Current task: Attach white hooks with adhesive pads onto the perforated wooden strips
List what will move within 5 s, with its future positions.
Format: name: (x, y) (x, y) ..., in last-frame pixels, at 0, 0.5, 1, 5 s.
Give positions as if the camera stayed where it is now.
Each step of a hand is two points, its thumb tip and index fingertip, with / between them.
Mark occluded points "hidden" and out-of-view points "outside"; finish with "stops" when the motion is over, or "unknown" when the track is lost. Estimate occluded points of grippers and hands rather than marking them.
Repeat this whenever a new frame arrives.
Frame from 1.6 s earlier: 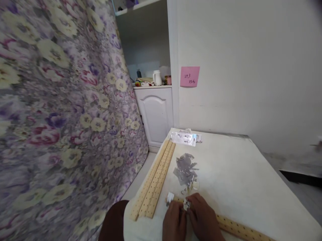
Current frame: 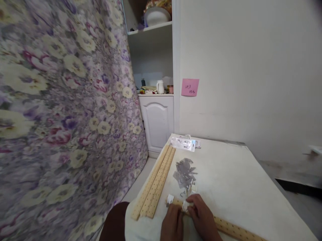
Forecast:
left hand: (181, 212)/(185, 215) (183, 213)/(186, 212) (183, 210)/(187, 210) (194, 226)/(195, 220)
right hand: (192, 208)/(187, 203) (191, 205)/(187, 203) (190, 203)/(186, 203) (201, 208)/(196, 206)

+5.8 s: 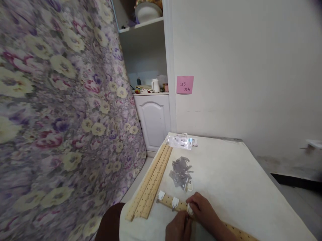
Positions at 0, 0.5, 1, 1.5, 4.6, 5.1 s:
white adhesive hook: (190, 209) (190, 209) (190, 208) (190, 208) (188, 202) (188, 202)
right hand: (193, 204)/(187, 204) (191, 206)/(188, 206) (191, 207)/(187, 204) (191, 208)/(187, 204) (195, 188)/(194, 187) (195, 185)/(198, 188)

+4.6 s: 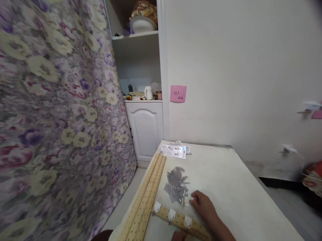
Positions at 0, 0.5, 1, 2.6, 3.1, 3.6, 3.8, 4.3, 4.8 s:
white adhesive hook: (188, 201) (192, 200) (203, 223) outside (213, 228) (208, 228) stops
right hand: (194, 201)/(193, 200) (194, 199)/(197, 202) (208, 226)/(204, 221) outside (214, 227)/(212, 225) (211, 224)/(210, 225) (211, 224)/(210, 225) (211, 224)/(209, 225) (211, 227)/(209, 225)

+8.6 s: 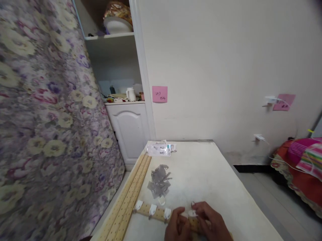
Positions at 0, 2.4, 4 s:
white adhesive hook: (192, 213) (203, 224) (203, 224)
right hand: (200, 216)/(197, 216) (207, 220)/(203, 220) (208, 225)/(203, 222)

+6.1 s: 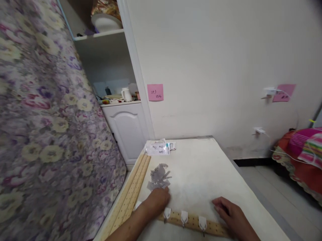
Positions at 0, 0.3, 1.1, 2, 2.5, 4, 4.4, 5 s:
white adhesive hook: hidden hidden (207, 205) (212, 213) (222, 218) (227, 229) (225, 232) (221, 227)
left hand: (164, 202)/(167, 205) (161, 199)/(165, 205) (204, 206)/(206, 208) (211, 213)/(209, 214) (231, 240)/(228, 238) unknown
right hand: (216, 206)/(213, 207) (216, 205)/(214, 206) (214, 201)/(208, 207) (213, 214)/(214, 215) (221, 211)/(221, 214) (227, 226)/(223, 223) (225, 227)/(221, 226) (225, 222)/(219, 218)

